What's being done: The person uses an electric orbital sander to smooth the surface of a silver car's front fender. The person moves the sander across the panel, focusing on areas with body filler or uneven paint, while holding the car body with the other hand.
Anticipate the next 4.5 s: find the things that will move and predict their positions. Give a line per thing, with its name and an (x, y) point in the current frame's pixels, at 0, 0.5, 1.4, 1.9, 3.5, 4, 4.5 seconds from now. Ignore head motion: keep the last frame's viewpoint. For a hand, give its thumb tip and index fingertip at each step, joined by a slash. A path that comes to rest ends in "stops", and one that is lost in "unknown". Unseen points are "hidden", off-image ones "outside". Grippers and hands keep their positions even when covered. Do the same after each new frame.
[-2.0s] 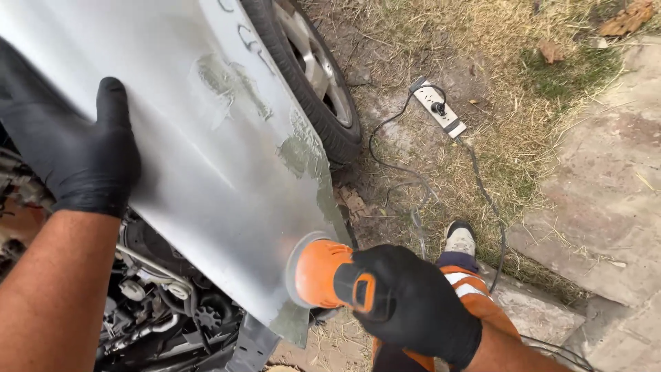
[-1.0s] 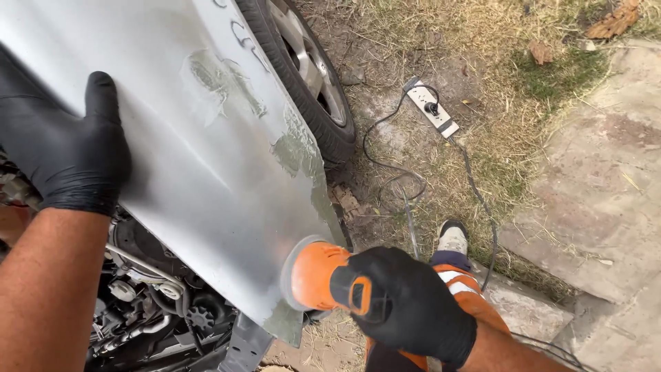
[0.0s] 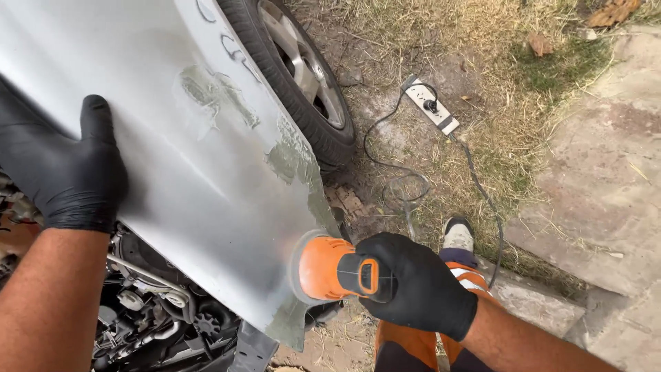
orange and black orbital sander: (341, 270) (361, 284) (351, 272) (347, 284) (374, 276) (368, 271) (357, 294)
left hand: (96, 98)/outside (95, 103)/outside (95, 103)/(10, 83) (94, 98)/(34, 90) (93, 83)/(44, 90) (75, 104)/(70, 132) (72, 113)/(72, 138)
right hand: (366, 293)/(358, 258) (380, 306)/(377, 270) (367, 301)/(370, 252) (367, 308)/(370, 268) (383, 305)/(395, 256) (384, 295)/(390, 259) (381, 321)/(378, 278)

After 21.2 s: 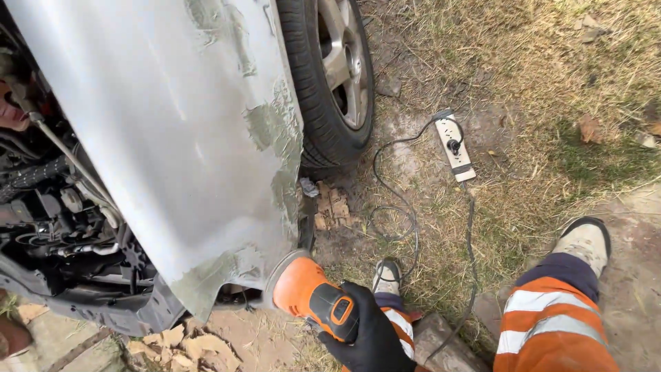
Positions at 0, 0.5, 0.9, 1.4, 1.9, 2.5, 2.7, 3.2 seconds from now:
orange and black orbital sander: (313, 297) (318, 297) (325, 272) (317, 303) (322, 295) (325, 281) (330, 265) (318, 301)
right hand: (324, 333)/(347, 284) (326, 330)/(350, 285) (337, 313)/(354, 265) (330, 335)/(337, 297) (334, 325)/(340, 282) (340, 314)/(345, 272) (342, 301)/(353, 256) (331, 330)/(331, 298)

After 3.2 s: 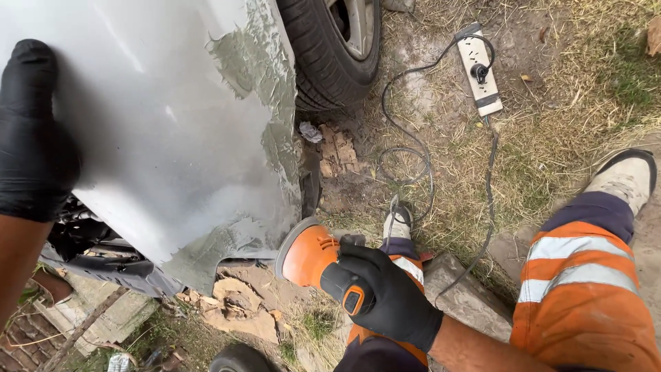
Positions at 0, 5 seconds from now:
orange and black orbital sander: (324, 267) (336, 233)
left hand: (42, 57)/(68, 67) (27, 33)/(54, 15)
right hand: (342, 294)/(339, 262) (361, 267)/(354, 219)

